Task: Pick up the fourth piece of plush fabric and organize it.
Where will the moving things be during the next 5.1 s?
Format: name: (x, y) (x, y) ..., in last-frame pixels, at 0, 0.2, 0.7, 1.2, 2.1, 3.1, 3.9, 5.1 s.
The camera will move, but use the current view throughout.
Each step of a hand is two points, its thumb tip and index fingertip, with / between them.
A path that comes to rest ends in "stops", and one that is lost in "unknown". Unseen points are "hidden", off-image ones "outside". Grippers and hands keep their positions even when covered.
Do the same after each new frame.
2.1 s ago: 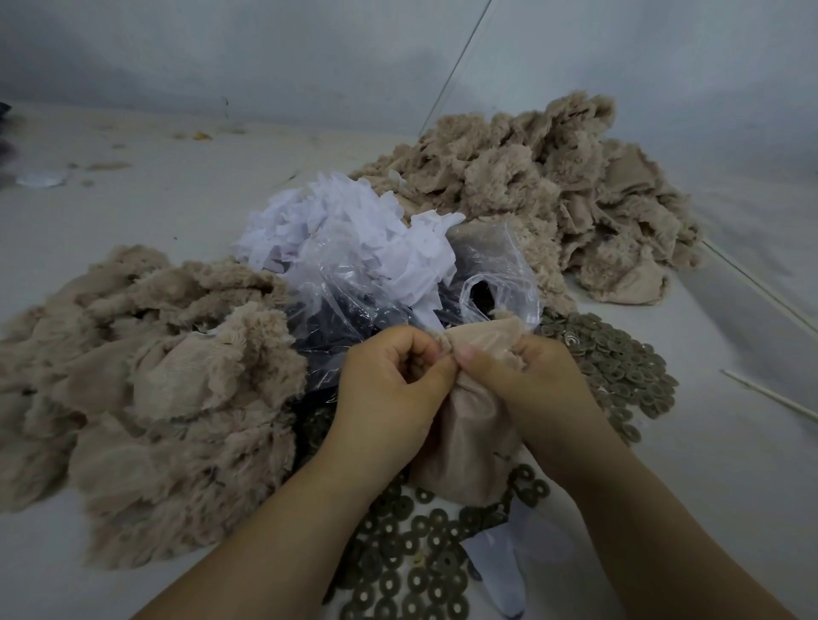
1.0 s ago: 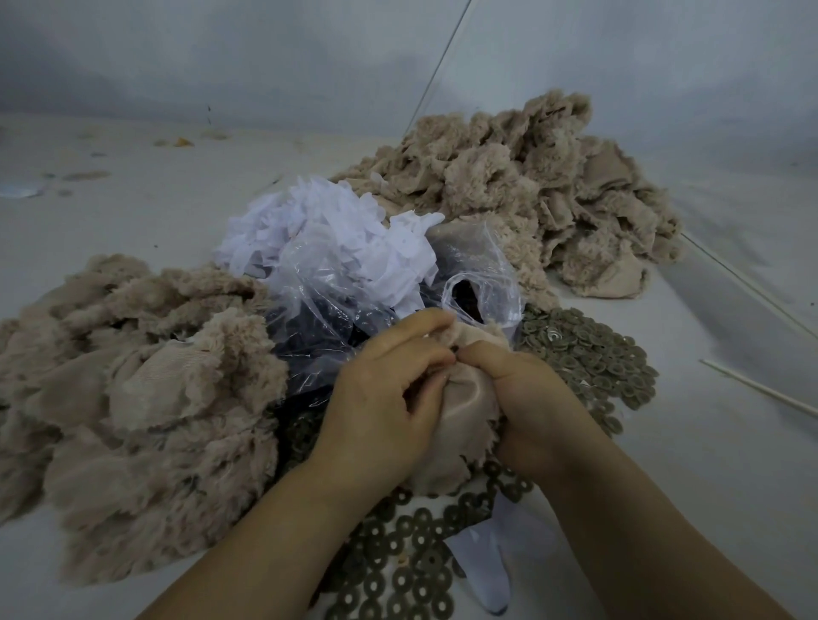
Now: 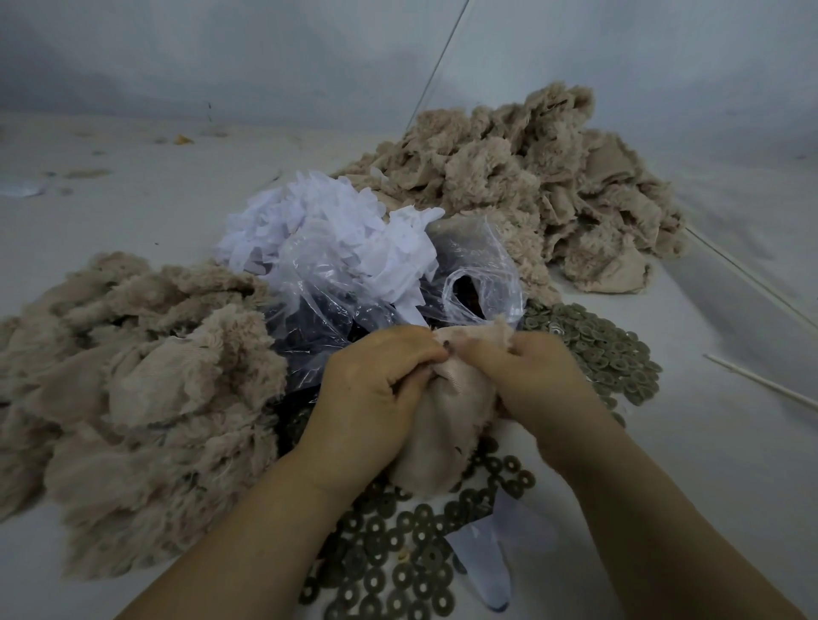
beige plush fabric piece: (450, 409) (455, 405) (456, 406) (458, 406) (460, 406) (441, 423) (448, 422) (460, 436)
left hand: (421, 359)/(440, 347) (419, 358)/(436, 348) (419, 358)/(432, 347) (420, 359)/(434, 349) (424, 360)/(435, 349) (420, 358)/(428, 343) (432, 357)/(427, 366) (445, 365)/(424, 378)
right hand: (459, 340)/(472, 379) (536, 363)/(551, 348) (566, 358)/(559, 370) (558, 352)/(551, 358) (552, 354)/(562, 358) (436, 371)/(433, 333) (442, 362)/(441, 337) (438, 368)/(440, 360)

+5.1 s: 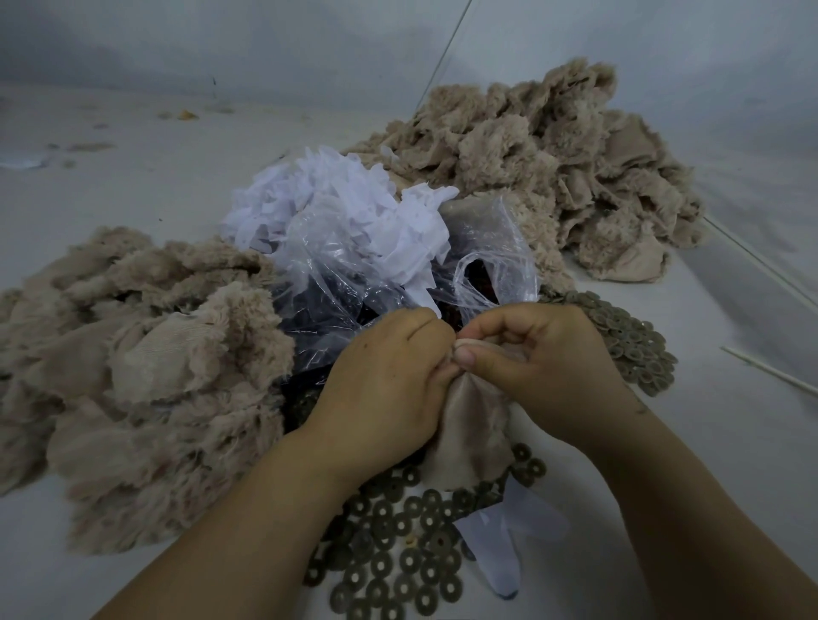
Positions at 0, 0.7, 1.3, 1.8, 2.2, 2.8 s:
beige plush fabric piece: (472, 422) (470, 401) (474, 405) (474, 406) (473, 407) (471, 382)
olive round washer: (454, 354) (446, 352) (446, 350) (453, 345) (459, 341) (467, 334)
left hand: (459, 348)/(435, 361) (435, 343)/(433, 345) (442, 344)/(431, 353) (445, 333)/(422, 360) (439, 335)/(420, 361) (443, 321)/(449, 305)
right hand: (450, 351)/(453, 343) (442, 357)/(452, 330) (445, 356)/(455, 337) (441, 352)/(448, 341) (440, 355)/(446, 346) (482, 307)/(511, 376)

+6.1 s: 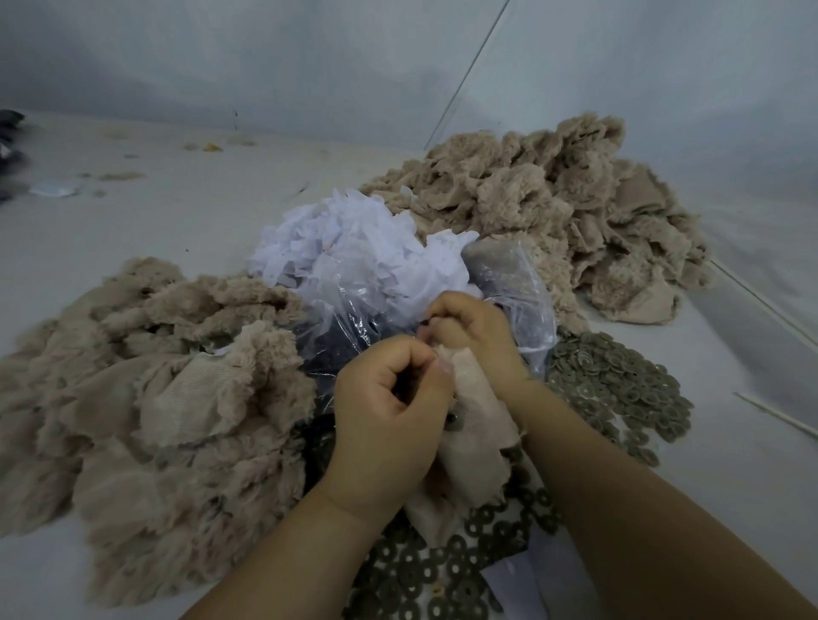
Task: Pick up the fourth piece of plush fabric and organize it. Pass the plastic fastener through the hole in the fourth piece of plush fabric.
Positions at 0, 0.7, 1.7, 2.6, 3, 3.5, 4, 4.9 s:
beige plush fabric piece: (470, 435) (470, 423) (480, 436) (473, 449) (475, 453) (476, 454) (468, 453) (459, 436)
olive round washer: hidden (462, 407) (467, 423) (459, 411) (459, 413) (458, 415) (457, 418) (477, 422)
black plastic fastener: hidden (463, 406) (467, 423) (459, 410) hidden hidden hidden (478, 419)
black plastic fastener: (426, 320) hidden hidden hidden hidden (467, 384) (471, 379) (488, 387)
left hand: (440, 354)/(437, 389) (463, 359)/(464, 370) (470, 379)/(470, 385) (464, 372)/(457, 382) (463, 379)/(478, 372) (458, 386)/(475, 375) (449, 380)/(465, 376) (437, 273)/(436, 290)
right hand: (433, 320)/(422, 328) (481, 363)/(451, 381) (471, 377)/(460, 369) (475, 359)/(458, 373) (476, 363)/(464, 386) (471, 376)/(480, 406) (471, 379)/(508, 413) (488, 376)/(484, 385)

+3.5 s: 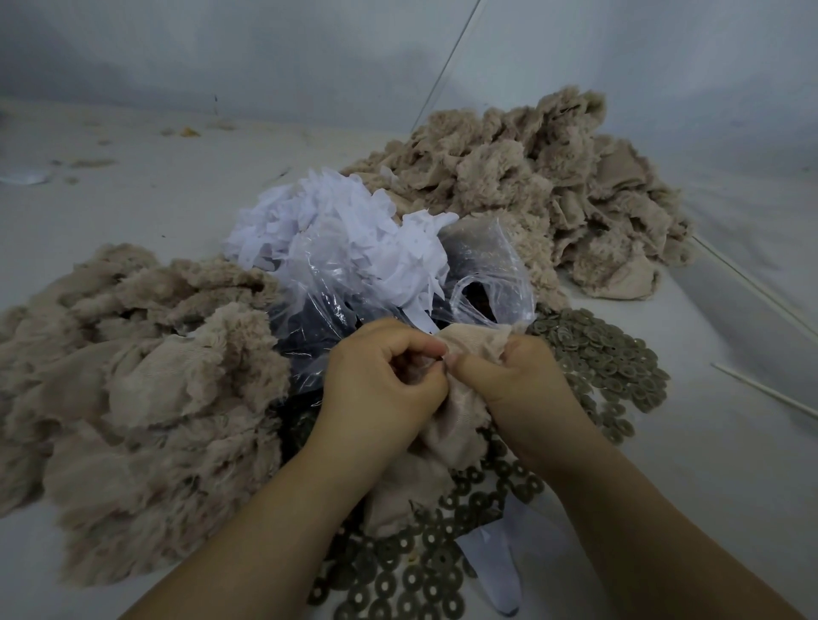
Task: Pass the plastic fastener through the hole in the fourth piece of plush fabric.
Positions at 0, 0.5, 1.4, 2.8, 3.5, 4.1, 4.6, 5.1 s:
beige plush fabric piece: (451, 428) (442, 427) (437, 412) (433, 407) (443, 403) (456, 397) (463, 391) (463, 384)
olive round washer: (433, 390) (432, 392) (454, 398) hidden hidden (477, 377) (481, 376) (482, 370)
black plastic fastener: hidden hidden (455, 395) hidden hidden (479, 377) (484, 376) (484, 370)
black plastic fastener: (442, 359) (446, 354) (465, 363) (456, 342) (465, 342) (481, 335) (485, 333) (487, 326)
left hand: (433, 362)/(449, 350) (423, 356)/(438, 350) (411, 249)/(410, 266) (415, 275)/(429, 270) (430, 310)/(466, 295) (420, 265)/(437, 278) (400, 264)/(418, 224) (436, 290)/(447, 285)
right hand: (447, 352)/(457, 381) (447, 355)/(481, 385) (465, 352)/(461, 361) (461, 336)/(454, 322) (472, 332)/(463, 316) (491, 326)/(524, 363) (495, 323)/(527, 363) (501, 317)/(517, 354)

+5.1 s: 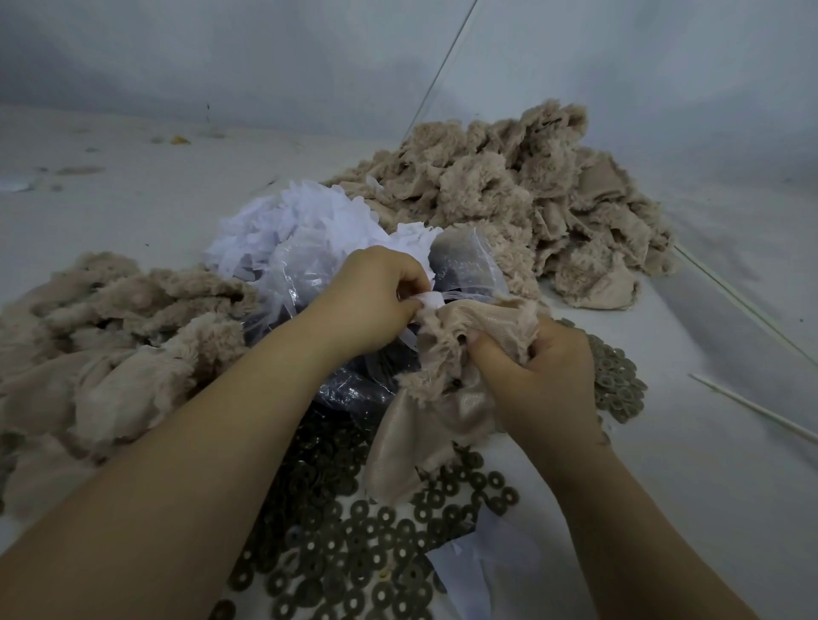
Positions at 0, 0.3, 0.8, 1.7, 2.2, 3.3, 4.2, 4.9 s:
beige plush fabric piece: (437, 396) (449, 385) (455, 380) (492, 340) (413, 445) (435, 437) (400, 441) (450, 409)
white fabric strip with holes: (427, 304) (423, 305) (421, 298) (470, 340) (450, 393) (458, 336) (448, 390) (434, 411)
black plastic fastener: (461, 339) (476, 330) (477, 336) hidden hidden hidden hidden hidden
left hand: (414, 301)/(426, 296) (387, 305)/(396, 317) (422, 275)/(437, 282) (478, 358)/(479, 369) (431, 355)/(465, 316) (435, 340)/(457, 337) (434, 346)/(435, 354) (429, 356)/(427, 372)
right hand: (475, 329)/(490, 367) (491, 318)/(500, 346) (493, 323)/(485, 330) (459, 324)/(462, 365) (442, 344)/(459, 381) (444, 366)/(455, 387) (434, 346)/(460, 387) (438, 341)/(448, 389)

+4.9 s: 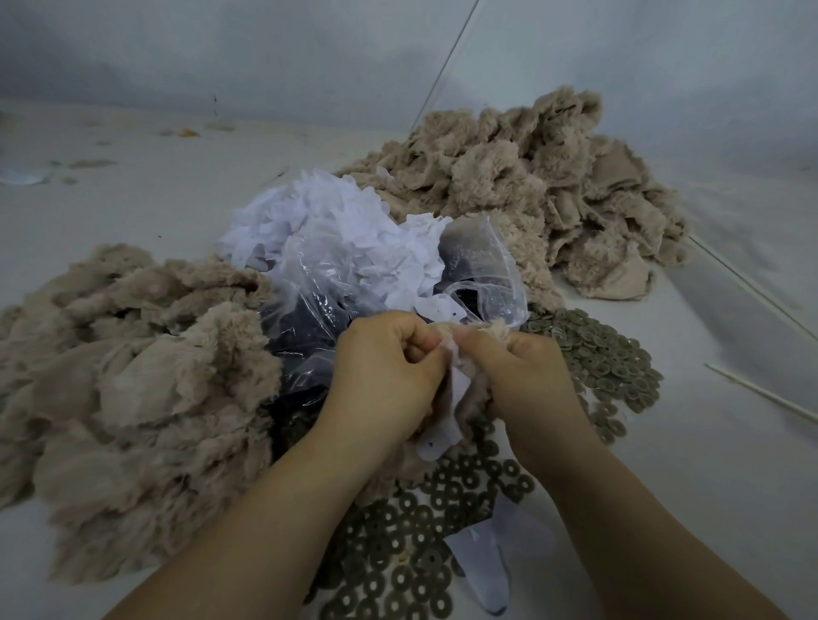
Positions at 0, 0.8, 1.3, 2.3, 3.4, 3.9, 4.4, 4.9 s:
beige plush fabric piece: (467, 396) (421, 425) (420, 425) (441, 413) (488, 399) (485, 400) (488, 413) (482, 406)
white fabric strip with holes: (450, 399) (449, 419) (468, 407) (474, 409) (466, 402) (464, 401) (469, 405) (463, 396)
left hand: (444, 344)/(443, 360) (441, 349)/(440, 348) (440, 345)/(446, 349) (438, 348)/(432, 351) (446, 357)/(459, 356) (445, 358)/(460, 360) (458, 362)/(467, 363) (454, 353)/(456, 352)
right hand: (454, 329)/(463, 377) (436, 354)/(427, 356) (453, 345)/(440, 350) (446, 338)/(441, 356) (491, 419)/(487, 400) (469, 427)/(472, 411) (468, 338)/(467, 317) (473, 332)/(470, 316)

